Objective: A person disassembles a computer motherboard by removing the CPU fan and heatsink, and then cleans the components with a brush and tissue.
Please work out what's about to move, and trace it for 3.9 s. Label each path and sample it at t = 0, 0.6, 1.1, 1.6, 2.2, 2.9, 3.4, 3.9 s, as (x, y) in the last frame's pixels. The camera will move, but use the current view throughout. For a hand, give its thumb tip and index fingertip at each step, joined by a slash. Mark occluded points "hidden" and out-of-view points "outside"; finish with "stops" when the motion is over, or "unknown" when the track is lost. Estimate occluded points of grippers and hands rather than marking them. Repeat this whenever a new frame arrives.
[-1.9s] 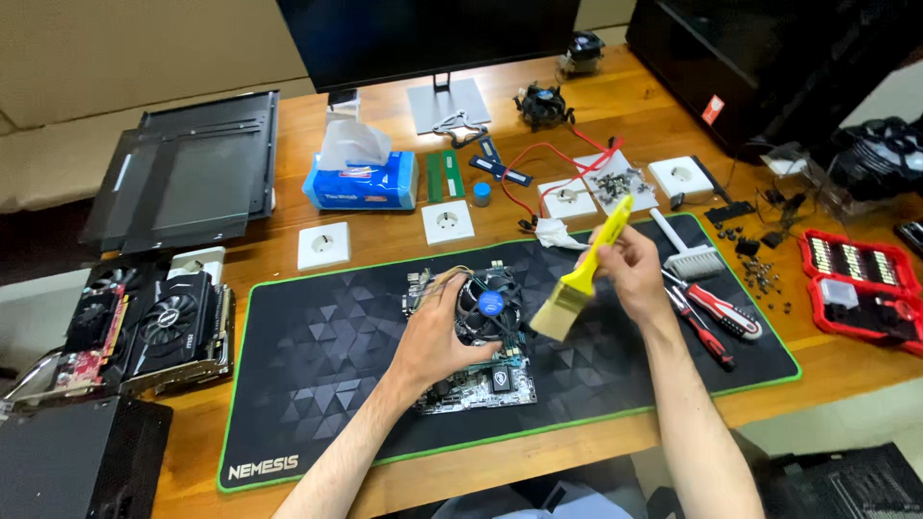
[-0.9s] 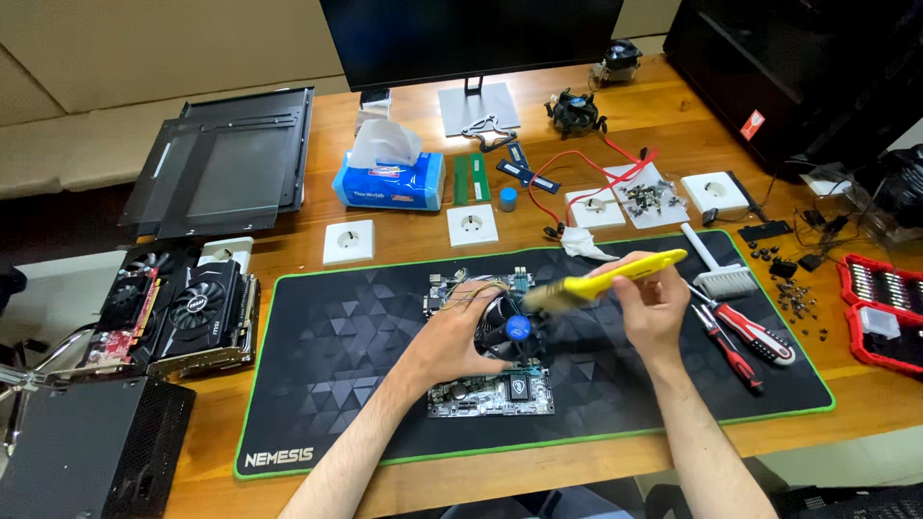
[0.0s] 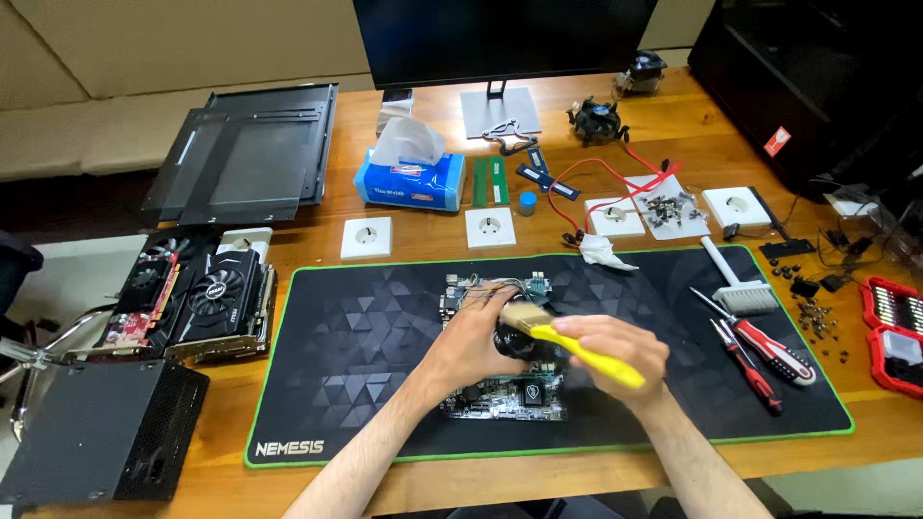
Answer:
yellow-handled paintbrush: (565, 342) (556, 343) (621, 305) (624, 294) (651, 298) (574, 317) (585, 301) (573, 324)
black CPU fan with blue hub label: (519, 330) (519, 308) (502, 283) (515, 305) (512, 308) (499, 284) (490, 290) (492, 287)
left hand: (528, 368)/(519, 283) (523, 352)/(504, 276) (514, 320)/(484, 275) (530, 357)/(523, 280) (519, 357)/(519, 287) (484, 305)/(520, 280) (472, 324)/(515, 283) (471, 323)/(521, 272)
right hand: (564, 358)/(573, 348) (557, 353)/(567, 341) (636, 303)/(655, 299) (663, 280)/(665, 268) (697, 296)/(697, 285) (584, 318)/(599, 303) (587, 306)/(608, 300) (580, 324)/(595, 316)

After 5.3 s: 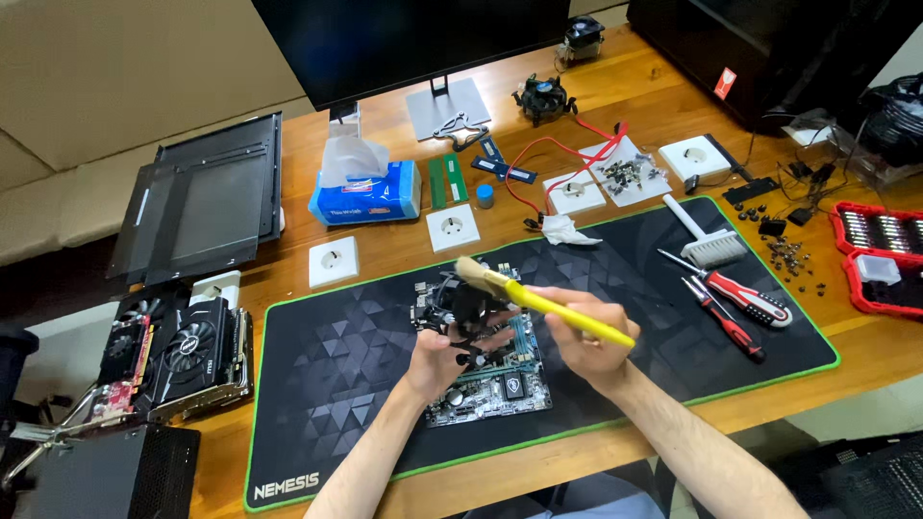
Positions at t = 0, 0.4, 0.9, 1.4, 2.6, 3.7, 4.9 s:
yellow-handled paintbrush: (537, 301) (535, 321) (528, 319) (529, 307) (554, 303) (538, 309) (526, 324)
black CPU fan with blue hub label: (461, 304) (461, 301) (461, 295) (449, 296) (451, 305) (469, 310) (430, 297)
left hand: (447, 342)/(498, 296) (456, 341)/(501, 296) (443, 331)/(486, 306) (432, 326)/(486, 291) (450, 340)/(481, 289) (452, 323)/(501, 306) (398, 313)/(463, 286)
right hand: (542, 315)/(564, 310) (547, 322)/(565, 315) (540, 321)/(553, 314) (541, 314)/(555, 308) (571, 308)/(584, 299) (558, 315)/(572, 316) (534, 323)/(546, 328)

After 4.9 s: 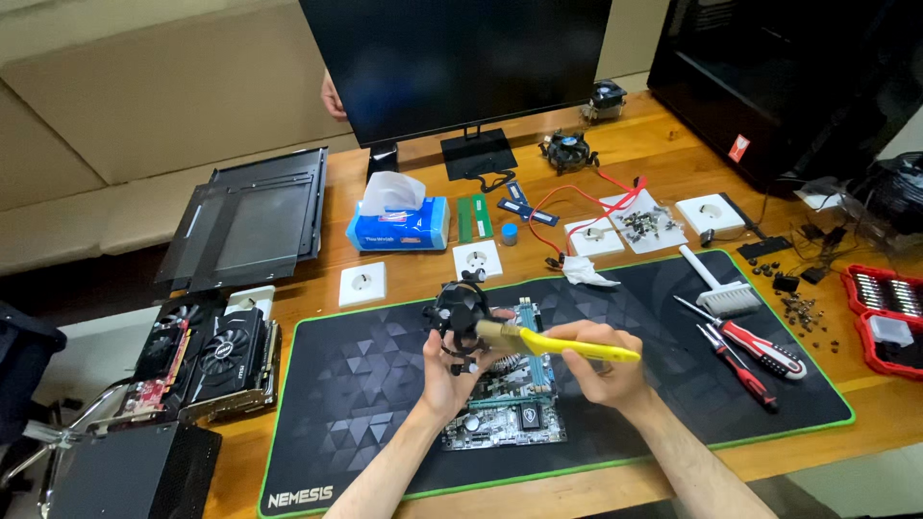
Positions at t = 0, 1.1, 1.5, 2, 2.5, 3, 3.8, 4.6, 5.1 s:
yellow-handled paintbrush: (551, 343) (567, 319) (558, 326) (552, 333) (569, 305) (585, 288) (567, 309) (573, 334) (581, 342)
black CPU fan with blue hub label: (460, 314) (495, 331) (488, 316) (482, 315) (443, 292) (413, 286) (380, 335) (384, 352) (390, 353)
left hand: (430, 326)/(491, 307) (473, 335)/(522, 328) (466, 336)/(514, 331) (458, 338)/(495, 326) (415, 301)/(469, 285) (380, 301)/(436, 274) (388, 364)/(375, 323) (401, 384)/(363, 327) (408, 380)/(376, 327)
right hand: (559, 343)/(570, 348) (584, 326)/(597, 327) (580, 324)/(583, 324) (565, 329)/(571, 324) (589, 301)/(591, 299) (591, 281)/(595, 276) (571, 324)/(560, 311) (585, 391)/(568, 347) (591, 385)/(582, 365)

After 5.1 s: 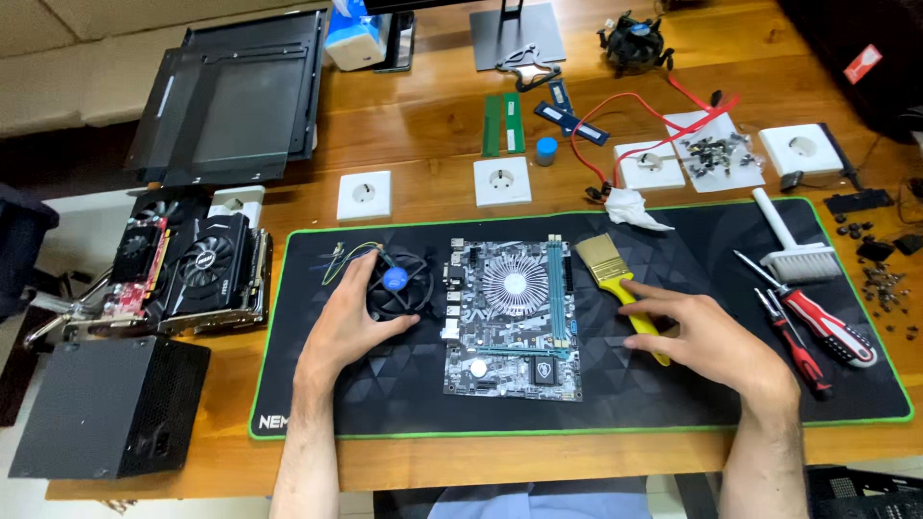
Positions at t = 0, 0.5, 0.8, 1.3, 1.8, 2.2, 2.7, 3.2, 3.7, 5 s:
yellow-handled paintbrush: (623, 297) (621, 296) (618, 262) stops
round finned aluminium heatsink: (515, 283) (515, 283) (515, 283) (517, 278) (516, 276) (515, 276) (517, 273) (521, 275) (557, 263) (542, 255)
crumpled white tissue: (632, 211) (632, 211) (632, 211) (632, 211) (632, 211) (632, 211) (632, 211) (632, 211) (634, 212) (610, 209)
left hand: (416, 317)/(383, 251) (396, 314)/(367, 270) (505, 322)/(498, 284) (513, 317)/(498, 282) (512, 316)/(497, 279) (511, 316)/(495, 277) (515, 310)/(505, 244) (522, 314)/(516, 258) (561, 299)/(553, 260) (504, 242)/(546, 246)
right hand: (625, 346)/(617, 319) (627, 317)/(620, 311) (555, 321)/(550, 261) (535, 318)/(531, 267) (536, 313)/(532, 271) (536, 311)/(532, 271) (535, 313)/(538, 267) (535, 316)/(542, 261) (624, 214)/(622, 187) (639, 211)/(622, 195)

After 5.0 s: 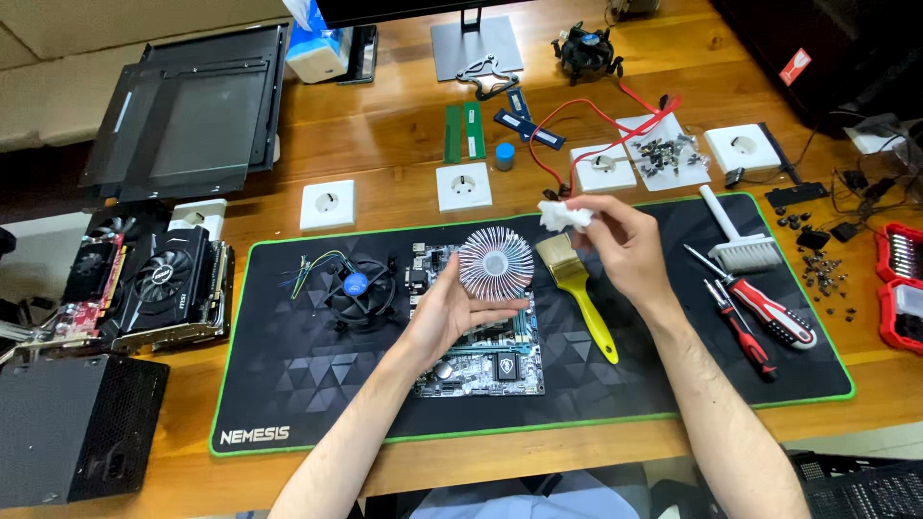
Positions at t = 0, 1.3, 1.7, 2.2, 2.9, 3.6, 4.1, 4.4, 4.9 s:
round finned aluminium heatsink: (495, 264) (499, 286) (497, 292) (487, 277) (487, 280) (486, 277) (490, 266) stops
crumpled white tissue: (562, 216) (495, 271) (496, 278) (484, 294) (497, 272) (488, 275) (494, 263) stops
left hand: (456, 253)/(499, 255) (474, 275)/(494, 267) (474, 281)/(493, 276) (464, 271)/(484, 272) (463, 270)/(487, 267) (461, 268)/(481, 261) (471, 268)/(486, 257) (471, 268)/(488, 264) (465, 269)/(481, 267)
right hand: (584, 218)/(566, 204) (521, 277)/(502, 271) (519, 288)/(502, 281) (508, 307)/(493, 301) (522, 280)/(495, 275) (505, 289)/(483, 275) (511, 276)/(493, 271) (510, 277)/(488, 273) (510, 280)/(486, 274)

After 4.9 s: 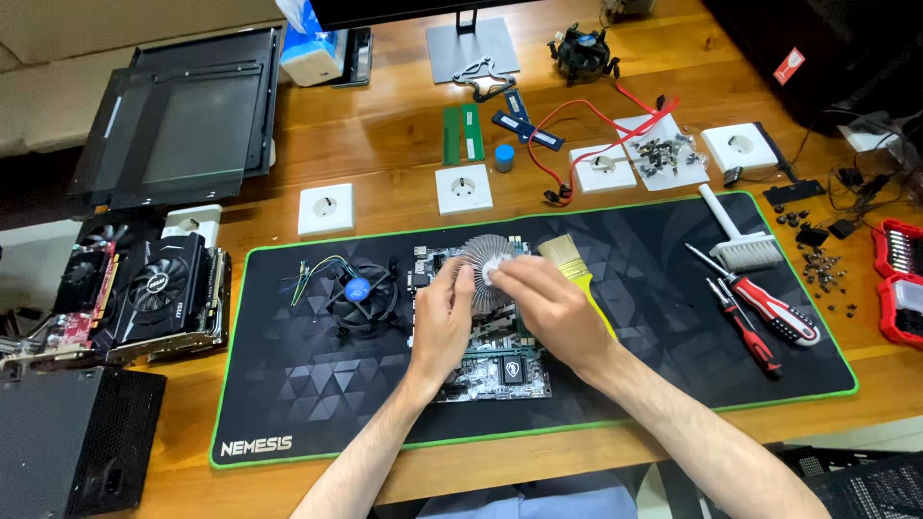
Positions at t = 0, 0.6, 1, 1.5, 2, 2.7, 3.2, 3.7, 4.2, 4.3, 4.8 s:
crumpled white tissue: (495, 267) (483, 294) (501, 249) (488, 273) (497, 270) (523, 248) (500, 290) (510, 267) (528, 259) (528, 272) (509, 287)
left hand: (466, 271)/(482, 269) (458, 263)/(476, 255) (455, 263)/(476, 253) (465, 268)/(484, 259) (470, 270)/(487, 264) (463, 268)/(486, 260) (468, 277)/(487, 264) (483, 278)/(504, 269) (468, 275)/(494, 272) (458, 275)/(488, 259) (459, 278)/(490, 261)
right hand: (512, 281)/(488, 276) (503, 299)/(478, 301) (524, 276)/(496, 252) (517, 281)/(492, 273) (516, 280)/(494, 275) (541, 260)/(523, 249) (515, 302)/(484, 300) (530, 280)/(507, 270) (539, 271)/(526, 262) (542, 283)/(523, 280) (531, 298)/(510, 297)

